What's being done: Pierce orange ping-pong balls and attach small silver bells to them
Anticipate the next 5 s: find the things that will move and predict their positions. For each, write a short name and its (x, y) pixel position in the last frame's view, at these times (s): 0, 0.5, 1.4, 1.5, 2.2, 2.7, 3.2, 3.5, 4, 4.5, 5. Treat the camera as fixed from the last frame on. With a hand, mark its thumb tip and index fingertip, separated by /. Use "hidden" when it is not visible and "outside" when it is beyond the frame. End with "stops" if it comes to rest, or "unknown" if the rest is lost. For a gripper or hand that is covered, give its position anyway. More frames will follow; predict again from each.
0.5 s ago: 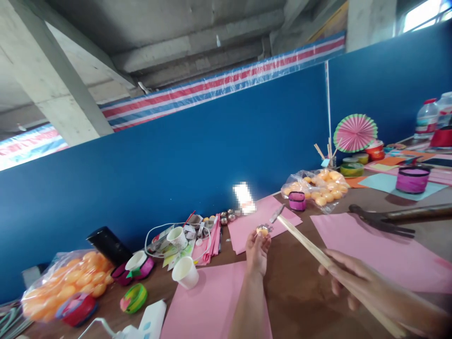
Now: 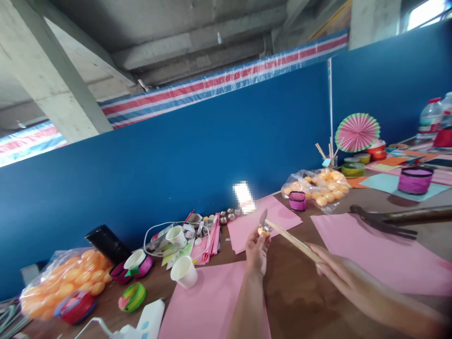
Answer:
left hand: (263, 233)/(260, 226) (266, 234)/(261, 226) (258, 232)/(258, 224) (259, 231)/(259, 225) (258, 231)/(261, 230) (255, 232)/(257, 229) stops
right hand: (325, 273)/(310, 259) (325, 266)/(313, 248) (321, 267)/(311, 251) (320, 268)/(311, 250) (318, 269)/(308, 252) (316, 266)/(307, 253) (313, 263)/(309, 267) (314, 266)/(304, 254) (316, 262)/(311, 266) (315, 266)/(306, 250) (316, 268)/(306, 253)

